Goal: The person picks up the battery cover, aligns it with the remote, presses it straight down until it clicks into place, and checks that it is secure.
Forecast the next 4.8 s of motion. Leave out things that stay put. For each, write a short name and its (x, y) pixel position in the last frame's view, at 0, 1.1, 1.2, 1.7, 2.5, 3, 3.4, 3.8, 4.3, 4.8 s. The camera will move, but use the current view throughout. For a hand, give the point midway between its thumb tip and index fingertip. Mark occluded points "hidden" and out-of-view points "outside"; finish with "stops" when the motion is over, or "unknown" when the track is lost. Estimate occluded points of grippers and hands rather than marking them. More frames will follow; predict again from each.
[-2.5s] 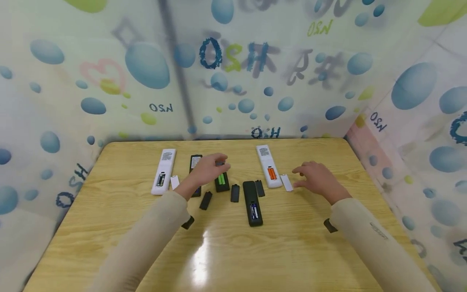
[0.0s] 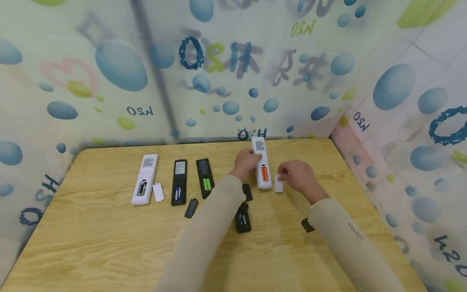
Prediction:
white remote with orange batteries: (261, 163) (229, 174) (226, 178) (220, 194) stops
white battery cover: (279, 183) (255, 186) (251, 190) (232, 205) (223, 211) stops
left hand: (254, 155) (224, 163) (221, 167) (215, 182) stops
right hand: (275, 178) (252, 179) (249, 182) (229, 199) (218, 207) (218, 208) (220, 207) (218, 205) (226, 198) (225, 198)

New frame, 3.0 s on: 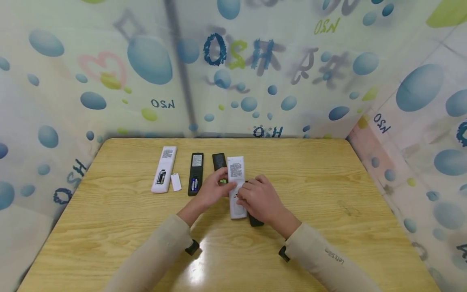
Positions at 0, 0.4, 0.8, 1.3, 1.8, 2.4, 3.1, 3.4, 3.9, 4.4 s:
right hand: (235, 200) (236, 200) (234, 198) (242, 192) (241, 192) (240, 192) (237, 193) (237, 194) (237, 193) (246, 185)

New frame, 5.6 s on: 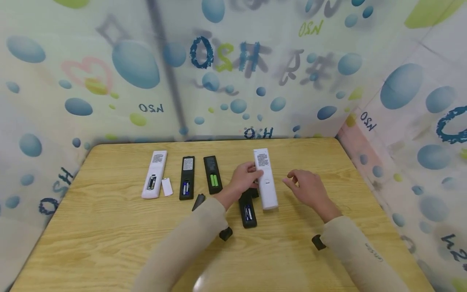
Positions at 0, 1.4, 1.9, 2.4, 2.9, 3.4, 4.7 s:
white remote with orange batteries: (266, 178) (275, 184) (269, 188) stops
white battery cover: (269, 195) (278, 197) (277, 198) (277, 198) hidden hidden hidden
left hand: (257, 167) (265, 177) (253, 166) (235, 166) (238, 182) (239, 186) (243, 193)
right hand: (282, 179) (286, 182) (282, 184) (271, 186) (256, 188) (249, 185) (250, 187)

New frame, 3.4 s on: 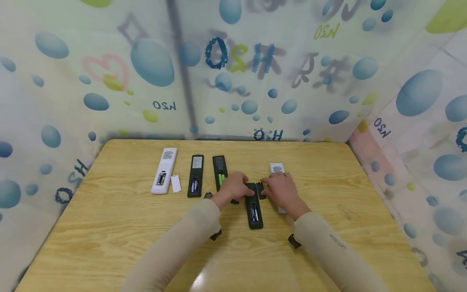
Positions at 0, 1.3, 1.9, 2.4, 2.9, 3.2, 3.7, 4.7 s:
black remote with blue batteries: (253, 205) (255, 209) (254, 197) (251, 179) (251, 174) stops
black battery cover: (260, 191) (262, 191) (265, 184) (268, 181) (266, 186) (261, 184) (255, 184) (253, 187)
left hand: (247, 186) (251, 194) (253, 179) (248, 161) (248, 158) stops
right hand: (257, 187) (258, 189) (261, 179) (264, 177) (262, 182) (257, 181) (252, 180) (251, 182)

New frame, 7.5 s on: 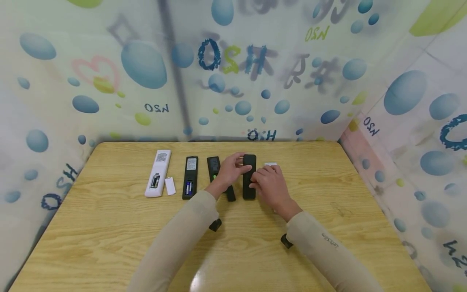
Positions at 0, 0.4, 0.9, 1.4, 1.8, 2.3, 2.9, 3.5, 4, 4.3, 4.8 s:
black remote with blue batteries: (249, 177) (249, 177) (250, 177) (249, 177) (249, 178) (248, 178) (249, 178) (249, 179) (258, 188) (259, 190) (257, 192)
black battery cover: (249, 189) (249, 189) (249, 190) (248, 190) (249, 190) (248, 191) (248, 190) (249, 191) (259, 201) stops
left hand: (246, 159) (245, 159) (245, 159) (244, 160) (245, 160) (243, 160) (244, 160) (244, 161) (251, 169) (252, 172) (251, 173)
right hand: (248, 184) (248, 183) (252, 179) (250, 180) (250, 181) (247, 182) (248, 181) (250, 182) (269, 177) (276, 178) (279, 180)

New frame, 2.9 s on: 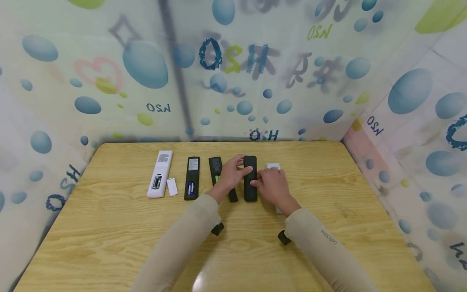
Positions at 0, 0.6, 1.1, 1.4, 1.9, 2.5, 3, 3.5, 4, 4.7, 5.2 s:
black remote with blue batteries: (250, 178) (251, 180) (260, 189) (261, 191) (259, 193) (259, 193) stops
black battery cover: (250, 191) (251, 192) (261, 201) (262, 203) (261, 204) (260, 204) (260, 205) (260, 205) (260, 205) hidden hidden
left hand: (246, 161) (246, 162) (253, 169) (254, 172) (253, 174) (253, 174) (252, 172) (227, 163) (209, 163) stops
right hand: (250, 182) (252, 183) (271, 177) (278, 178) (281, 180) (280, 182) (276, 182) (261, 184) (239, 186) (230, 188) (226, 189)

